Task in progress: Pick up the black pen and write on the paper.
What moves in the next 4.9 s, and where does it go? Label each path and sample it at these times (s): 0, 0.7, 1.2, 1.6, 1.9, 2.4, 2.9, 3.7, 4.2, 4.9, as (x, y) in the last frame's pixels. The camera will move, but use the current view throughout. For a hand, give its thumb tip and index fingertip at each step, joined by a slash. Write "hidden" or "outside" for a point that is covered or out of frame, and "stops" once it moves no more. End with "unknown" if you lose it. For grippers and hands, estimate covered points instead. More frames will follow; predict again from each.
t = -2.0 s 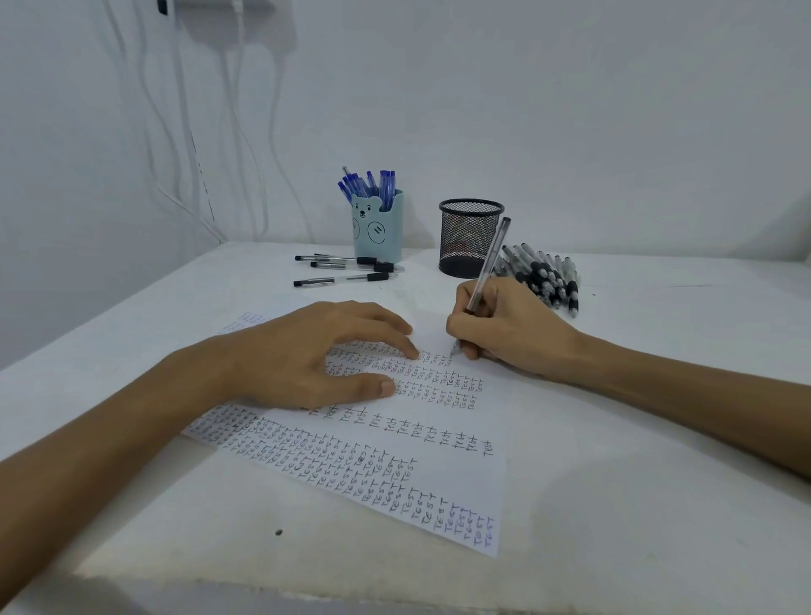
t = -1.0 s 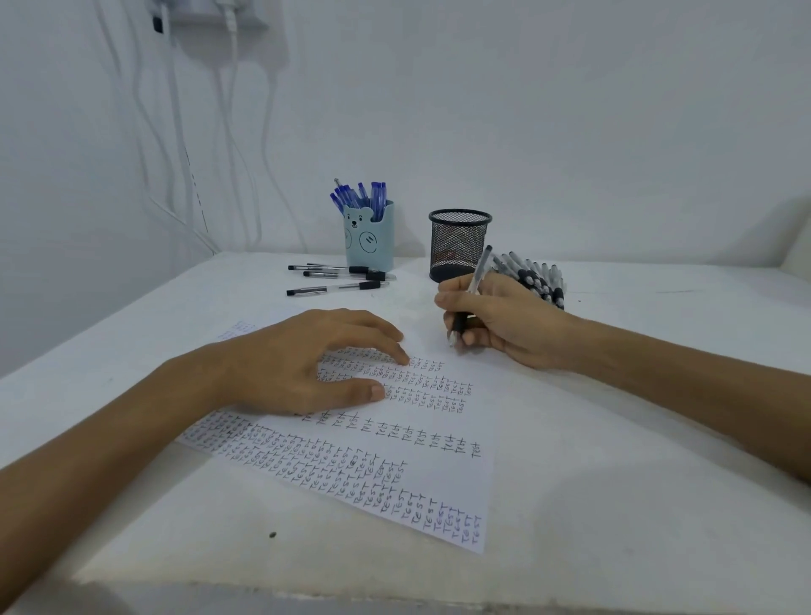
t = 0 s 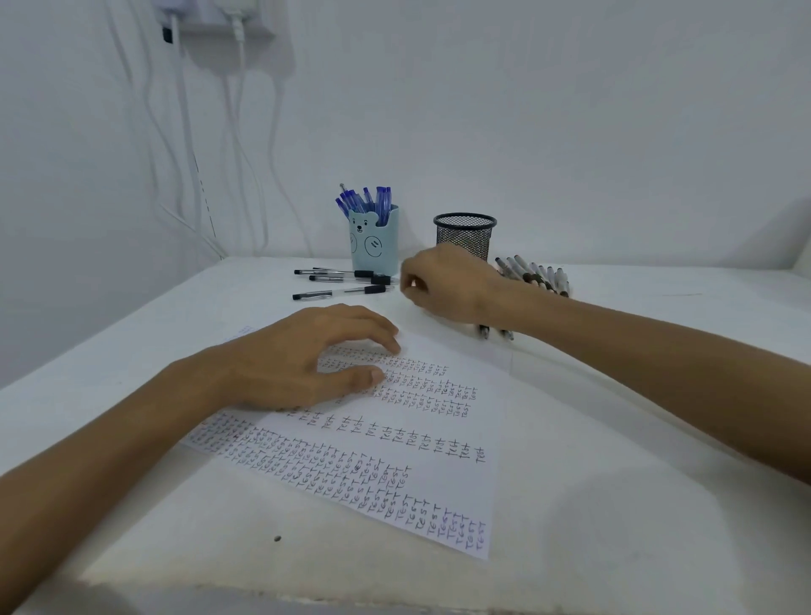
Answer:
black pen with clear barrel: (341, 292) (377, 274) (430, 246) (479, 284) (485, 296) (484, 302) stops
left hand: (384, 374)/(404, 350) (363, 364)/(375, 345) (373, 358)/(385, 336) (395, 397)/(420, 367) (395, 406)/(423, 373) (397, 403)/(423, 373) (396, 402)/(424, 374) (397, 404)/(423, 375) (397, 403)/(423, 374) (379, 379)/(400, 346)
right hand: (412, 282)/(408, 287) (379, 270)/(393, 269) (399, 244)/(445, 281) (461, 259)/(442, 306) (443, 311)/(444, 330) (449, 346)/(462, 354) (445, 350)/(457, 357) (448, 346)/(461, 351) (448, 341)/(462, 348) (453, 293)/(459, 297)

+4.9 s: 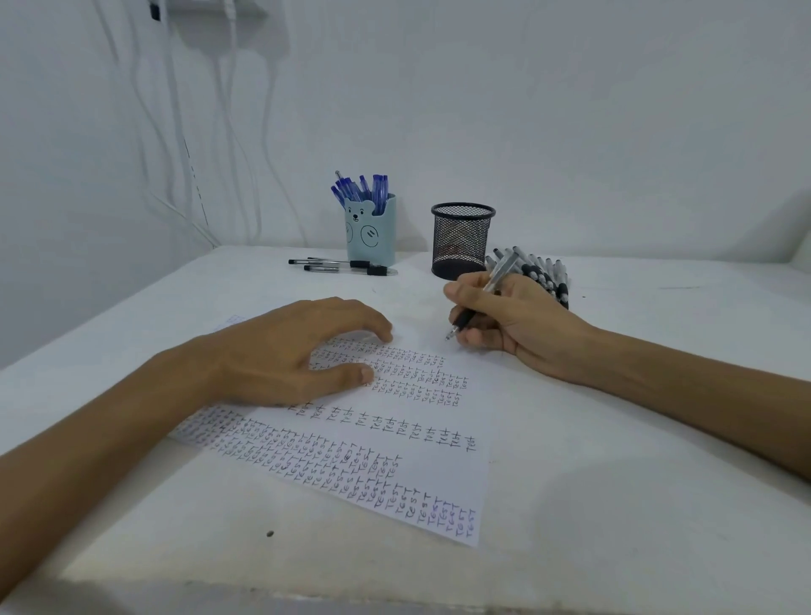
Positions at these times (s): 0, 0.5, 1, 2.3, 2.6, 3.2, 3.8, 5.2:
black pen with clear barrel: (484, 294) (469, 290) (476, 309) hidden hidden hidden (469, 305) (469, 305)
black pen with clear barrel: (347, 264) (347, 264) (347, 264) (326, 265) (331, 261) (342, 250) (446, 231) (487, 300)
black pen with clear barrel: (347, 270) (347, 270) (347, 270) (347, 270) (319, 279) (371, 298) stops
black pen with clear barrel: (331, 262) (331, 262) (331, 262) (331, 262) (318, 272) (360, 283) stops
left hand: (375, 371)/(397, 337) (373, 372)/(392, 346) (371, 370)/(391, 344) (344, 342)/(358, 329) (342, 344)/(358, 330) (346, 346)/(361, 331) (375, 370)/(403, 341) (394, 404)/(426, 363)
right hand: (451, 283)/(457, 288) (458, 254)/(454, 290) (460, 277)/(469, 275) (334, 261)/(336, 256) (335, 267)/(344, 261) (355, 251)/(365, 252) (418, 211)/(434, 272) (446, 337)/(462, 348)

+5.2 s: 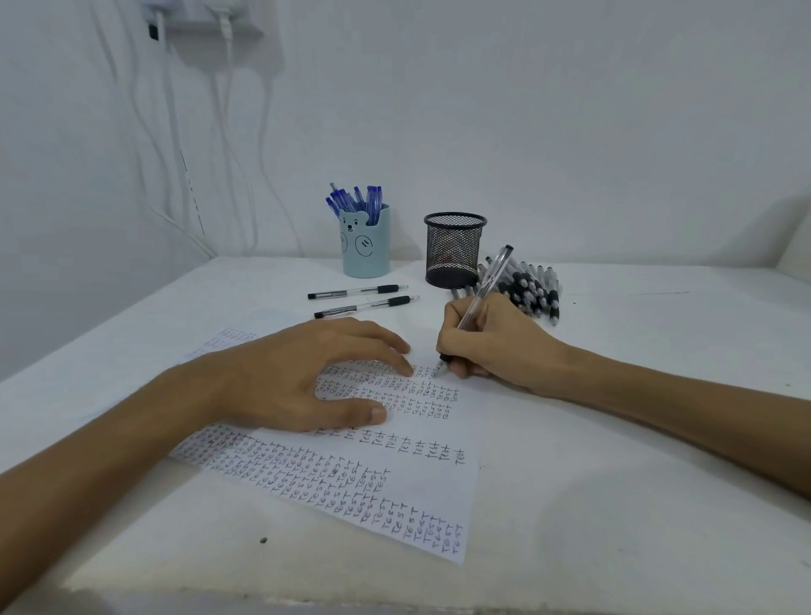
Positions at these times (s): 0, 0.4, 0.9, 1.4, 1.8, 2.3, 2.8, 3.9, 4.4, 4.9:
black pen with clear barrel: (475, 308) (474, 308) (475, 306) (475, 305) (477, 303) (487, 289) (496, 271) hidden hidden hidden
black pen with clear barrel: (365, 306) (365, 306) (365, 306) (365, 306) (365, 306) (365, 306) (365, 306) (365, 306) (409, 262) (433, 243)
right hand: (438, 344)/(454, 355) (437, 350)/(452, 358) (438, 342)/(452, 352) (439, 340)/(453, 351) (440, 335)/(456, 349) (447, 289)/(451, 321) (461, 258)/(464, 276) (382, 299)/(373, 286) (380, 268)/(422, 281) (417, 234)/(429, 277)

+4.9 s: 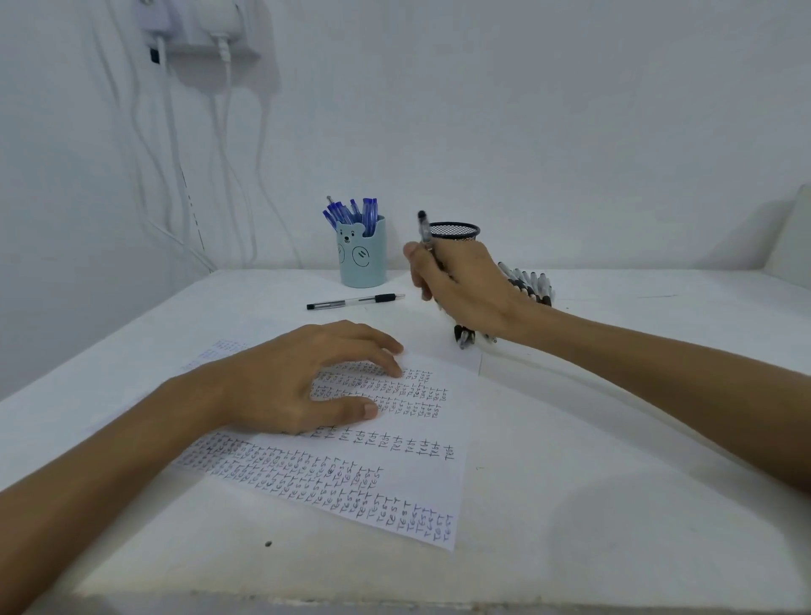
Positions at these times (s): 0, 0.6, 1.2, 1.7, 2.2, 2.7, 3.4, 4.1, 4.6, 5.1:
black pen with clear barrel: (427, 254) (462, 299) (455, 316) (452, 320) (453, 319) (455, 316) (475, 301) (466, 306) (466, 317) (467, 329)
white paper with handwriting: (321, 426) (308, 431) (298, 433) (299, 435) (299, 435) (299, 435) (299, 435) (301, 423) stops
left hand: (380, 405)/(406, 372) (385, 416)/(409, 386) (379, 421)/(400, 392) (380, 421)/(399, 392) (381, 420)/(400, 391) (381, 421)/(400, 392) (383, 404)/(400, 373) (335, 364)/(363, 359) (338, 367)/(364, 357) (339, 369)/(363, 357)
right hand: (412, 245)/(424, 285) (435, 309)/(434, 322) (422, 352)/(433, 359) (420, 361)/(433, 365) (421, 356)/(433, 363) (422, 352)/(436, 362) (443, 308)/(445, 330) (455, 285)/(447, 317) (449, 283)/(469, 294) (389, 285)/(382, 286)

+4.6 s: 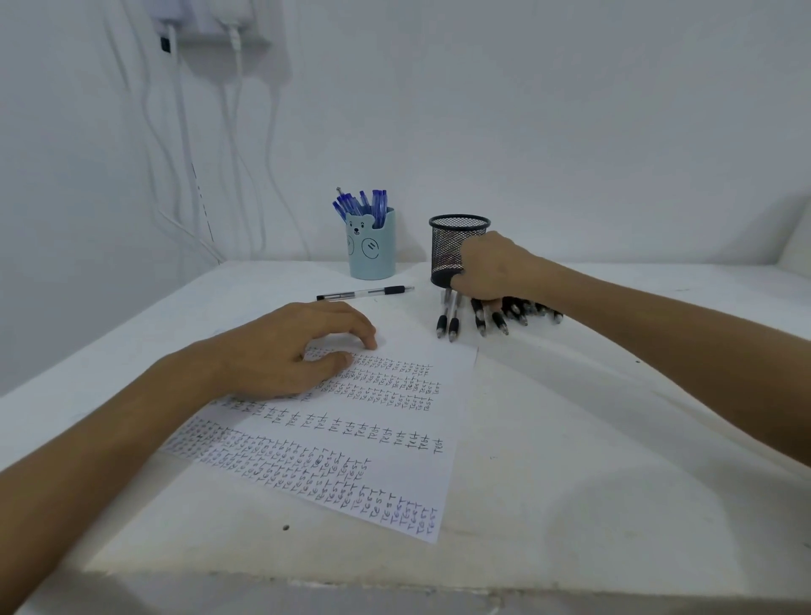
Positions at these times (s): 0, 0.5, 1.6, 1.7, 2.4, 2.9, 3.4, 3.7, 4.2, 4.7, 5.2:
black pen with clear barrel: (364, 293) (364, 293) (446, 257) (464, 262) (466, 303) (465, 303) (465, 302) (465, 301) (467, 298) (470, 302) (472, 303)
left hand: (350, 357)/(375, 347) (351, 359)/(375, 347) (382, 381)/(397, 350) (387, 388)/(404, 355) (396, 401)/(415, 373) stops
right hand: (460, 275)/(480, 286) (399, 277)/(392, 278) (431, 238)/(422, 284) (451, 240)/(430, 287) (434, 344)/(444, 355) (432, 346)/(440, 355) (433, 344)/(444, 353) (434, 341)/(446, 351) (437, 334)/(450, 345) (440, 288)/(441, 303) (462, 263)/(458, 307)

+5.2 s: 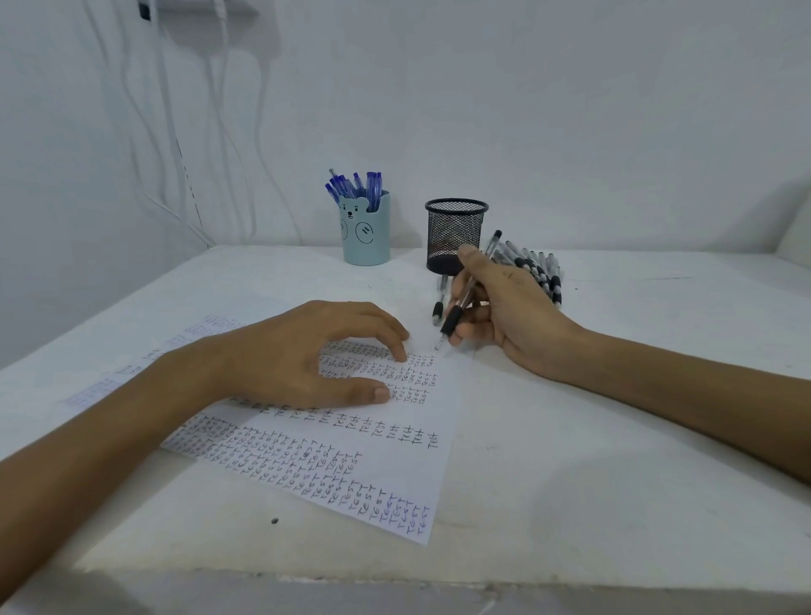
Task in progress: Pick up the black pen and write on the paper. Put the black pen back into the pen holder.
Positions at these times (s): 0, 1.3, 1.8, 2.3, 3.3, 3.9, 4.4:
black pen with clear barrel: (469, 289) (459, 303) hidden hidden hidden hidden hidden
white paper with handwriting: (303, 411) (316, 405) (320, 371) stops
large bunch of black pens: (532, 273) (532, 273) (532, 273) (542, 278) (556, 273) (572, 275) (585, 271)
small bunch of black pens: hidden (455, 301) (455, 301) (461, 302) (484, 297) (505, 302) (492, 237)
left hand: (389, 393)/(408, 363) (406, 321)/(416, 310) (464, 259)/(435, 284) (507, 260)/(468, 290) (541, 286)/(495, 284) (537, 276)/(519, 267) (531, 231)/(517, 231)
right hand: (459, 247)/(454, 293) (463, 259)/(482, 266) (542, 209)/(544, 229) (502, 260)/(544, 272) (537, 274)/(543, 269) (550, 259)/(557, 259) (550, 275)/(570, 263)

